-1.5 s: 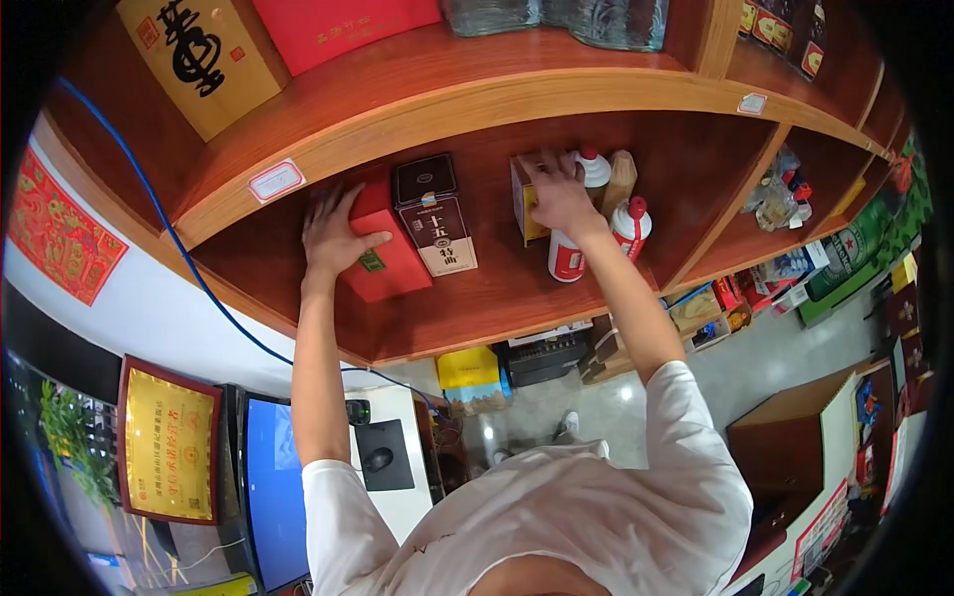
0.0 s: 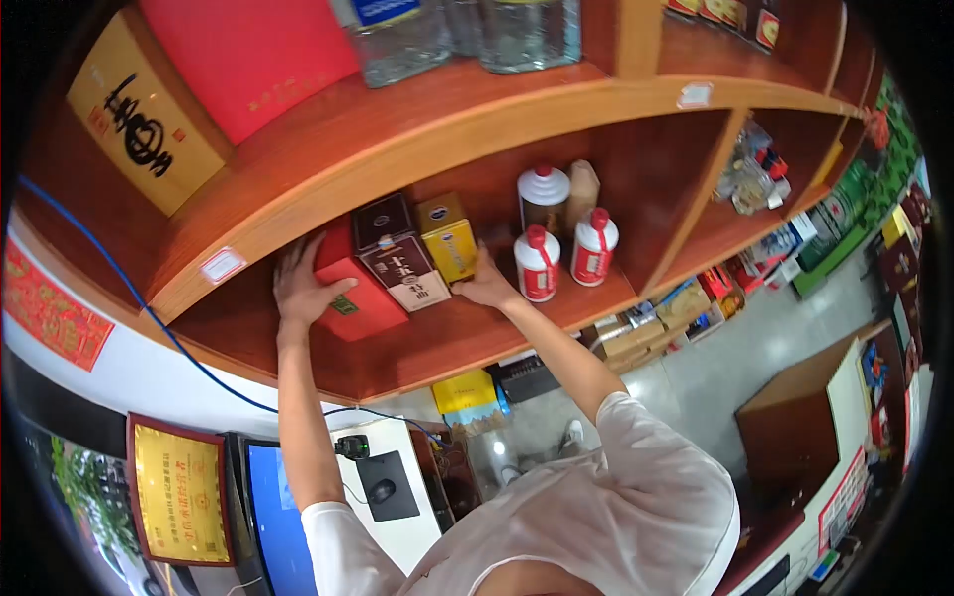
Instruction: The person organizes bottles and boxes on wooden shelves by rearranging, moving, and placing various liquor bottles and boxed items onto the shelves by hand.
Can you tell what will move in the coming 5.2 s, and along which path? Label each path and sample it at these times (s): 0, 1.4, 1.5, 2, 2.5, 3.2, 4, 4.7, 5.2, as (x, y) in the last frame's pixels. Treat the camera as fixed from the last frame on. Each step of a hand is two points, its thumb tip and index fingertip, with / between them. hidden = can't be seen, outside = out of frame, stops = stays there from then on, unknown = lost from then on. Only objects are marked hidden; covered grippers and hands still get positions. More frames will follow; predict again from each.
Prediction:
large white bottle with gold label: (544, 198) (547, 202) (542, 201) (530, 180) (508, 182) (534, 322) (764, 498) (814, 442) (849, 368)
left hand: (351, 285)/(320, 232) (552, 172)/(532, 168) (544, 173)/(521, 167) (517, 142)/(495, 124) (492, 159)/(460, 147) (464, 373)/(470, 319) (771, 501)/(770, 471) (803, 426)/(806, 445) (842, 355)/(848, 369)
right hand: (450, 286)/(473, 239) (680, 386)/(681, 383) (681, 387)/(682, 383) (650, 341)/(651, 333) (514, 226)/(533, 142) (572, 403)/(605, 286) (783, 526)/(818, 472) (851, 428)/(852, 415) (872, 350)/(870, 340)

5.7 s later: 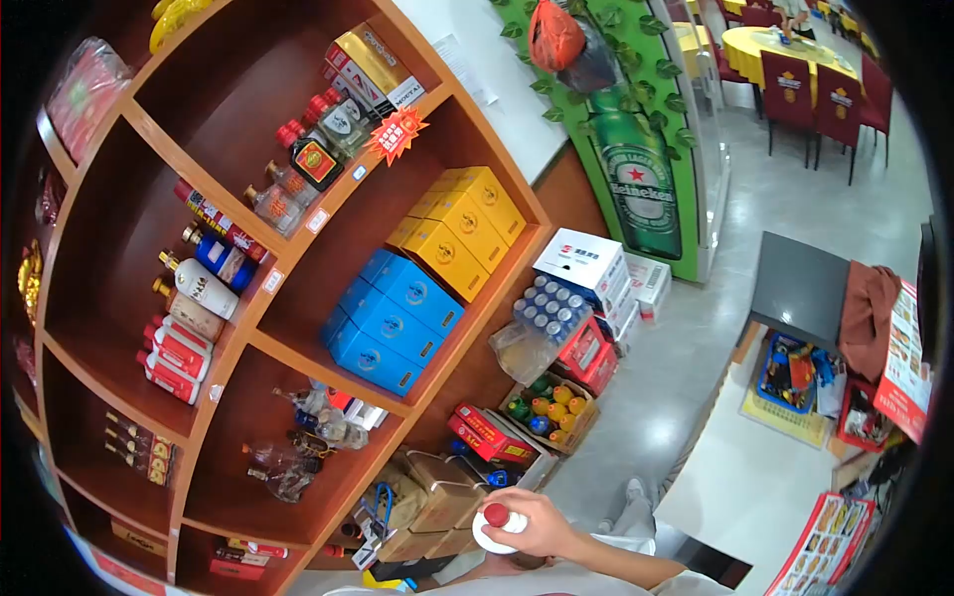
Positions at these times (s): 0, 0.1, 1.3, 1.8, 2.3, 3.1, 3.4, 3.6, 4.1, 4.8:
large white bottle with gold label: (504, 533) (507, 531) (261, 378) (188, 297) (218, 261) (216, 251) (213, 247) (215, 245) (214, 243) (169, 366)
left hand: (508, 510)/(538, 511) (508, 507)/(537, 507) (271, 403)/(290, 375) (193, 326)/(201, 303) (228, 283)/(236, 276) (240, 284)/(234, 287) (227, 287)/(221, 290) (204, 319)/(202, 319) outside outside
right hand: (484, 532)/(486, 510) (487, 527)/(488, 504) (214, 429)/(188, 351) (147, 302)/(142, 264) (191, 275)/(182, 218) (206, 271)/(191, 232) (223, 273)/(205, 238) (227, 278)/(206, 238) (237, 285)/(208, 237) (415, 558)/(416, 552)

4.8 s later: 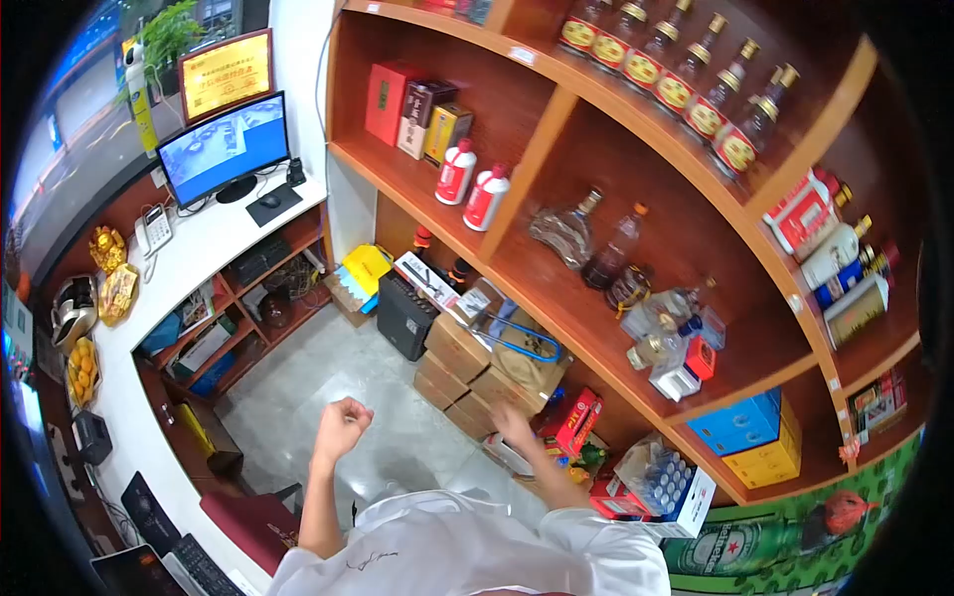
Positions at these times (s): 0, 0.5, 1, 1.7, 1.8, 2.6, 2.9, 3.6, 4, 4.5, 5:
white bottle with red label: (456, 173) (456, 173) (456, 173) (459, 162) (461, 158) (473, 151) stops
white bottle with red label: (486, 198) (486, 198) (486, 198) (488, 177) (489, 177) (497, 174) stops
left hand: (369, 414)/(364, 418) (314, 375)/(313, 376) (384, 228)/(385, 219) (452, 185)/(454, 168) (455, 181)/(456, 163) (469, 175)/(463, 154) (471, 173)/(464, 154) (472, 171)/(466, 152) (471, 172)/(464, 153) (465, 174)/(463, 162) (467, 177)/(460, 178)
right hand: (490, 414)/(492, 408) (457, 433)/(457, 440) (442, 207)/(464, 192) (464, 187)/(495, 186) (466, 185)/(497, 186) (479, 187)/(498, 193) (479, 186)/(497, 193) (479, 187)/(497, 194) (475, 197)/(496, 195) stops

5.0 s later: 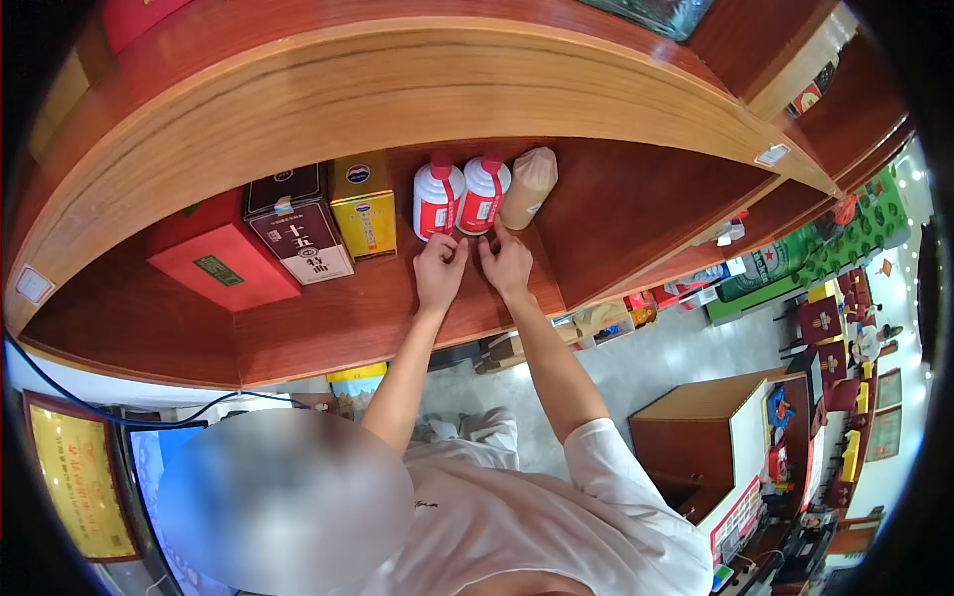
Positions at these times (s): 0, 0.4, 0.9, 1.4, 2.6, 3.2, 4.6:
white bottle with red label: (438, 200) (422, 203) stops
brown paper-wrapped bottle: (528, 188) (528, 188) (528, 188) (528, 188) (528, 188) (524, 191) (516, 231)
left hand: (463, 240)/(454, 250) (464, 239)/(456, 246) (437, 238)/(431, 245) (434, 234)/(428, 239) (452, 287)/(452, 276) (455, 285)/(456, 278) (507, 236)/(518, 240)
right hand: (484, 241)/(498, 217) (479, 244)/(486, 215) (474, 246)/(479, 220) (478, 246)/(485, 226) (477, 249)/(483, 239) (521, 179)/(547, 147) (538, 252)/(561, 221)

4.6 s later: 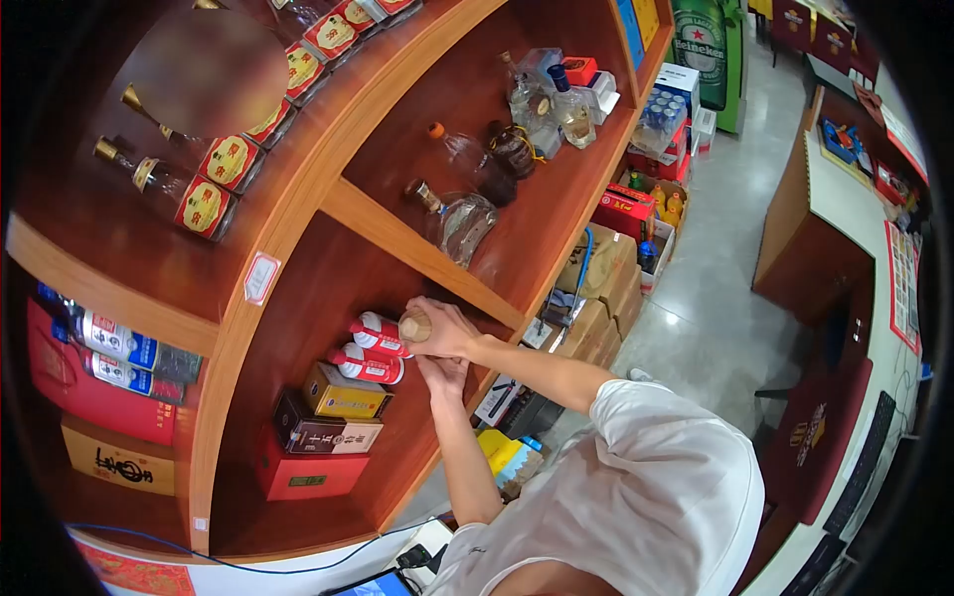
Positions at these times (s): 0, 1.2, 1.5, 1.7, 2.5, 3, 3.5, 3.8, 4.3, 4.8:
brown paper-wrapped bottle: (419, 326) (569, 252) (554, 171) (549, 156) (543, 147) stops
white bottle with red label: hidden hidden hidden hidden outside outside outside outside (625, 124) (541, 266)
left hand: (414, 338)/(435, 324) (550, 268)/(562, 263) (544, 308)/(551, 304) (542, 370)/(545, 369) (548, 297)/(547, 295) (538, 334)/(539, 333) (538, 340)/(542, 339) (586, 270)/(577, 261) (688, 143)/(609, 97) (573, 267)/(568, 232)
right hand: (408, 347)/(412, 308) (568, 252)/(556, 203) (541, 174)/(539, 137) (535, 158)/(533, 123) (569, 91)/(562, 65) outside outside outside (684, 120)/(633, 87) outside

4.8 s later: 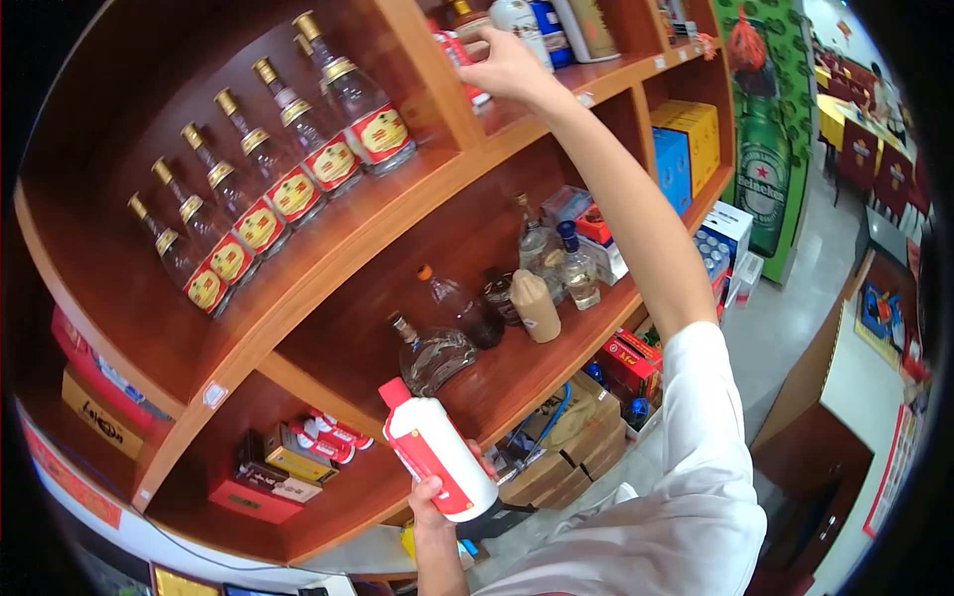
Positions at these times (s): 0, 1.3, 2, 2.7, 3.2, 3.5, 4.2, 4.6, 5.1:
white bottle with red label: (438, 454) (352, 496) (332, 477) (340, 473) (340, 476) (339, 476) (372, 431) (368, 425) (383, 416)
white bottle with red label: (465, 70) (510, 412) (353, 444) (363, 408) (361, 404) (346, 410) (343, 395) stops
left hand: (434, 482)/(467, 439) (364, 507)/(345, 484) (346, 485)/(322, 468) (355, 487)/(330, 463) (360, 491)/(334, 478) (360, 490)/(334, 479) (394, 445)/(365, 434) (391, 434)/(356, 417) (409, 429)/(364, 409)
right hand: (453, 70)/(465, 40) (516, 457)/(510, 379) (354, 463)/(356, 427) (359, 422)/(365, 387) (370, 420)/(380, 393) (364, 436)/(369, 408) (396, 475)/(398, 471) stops

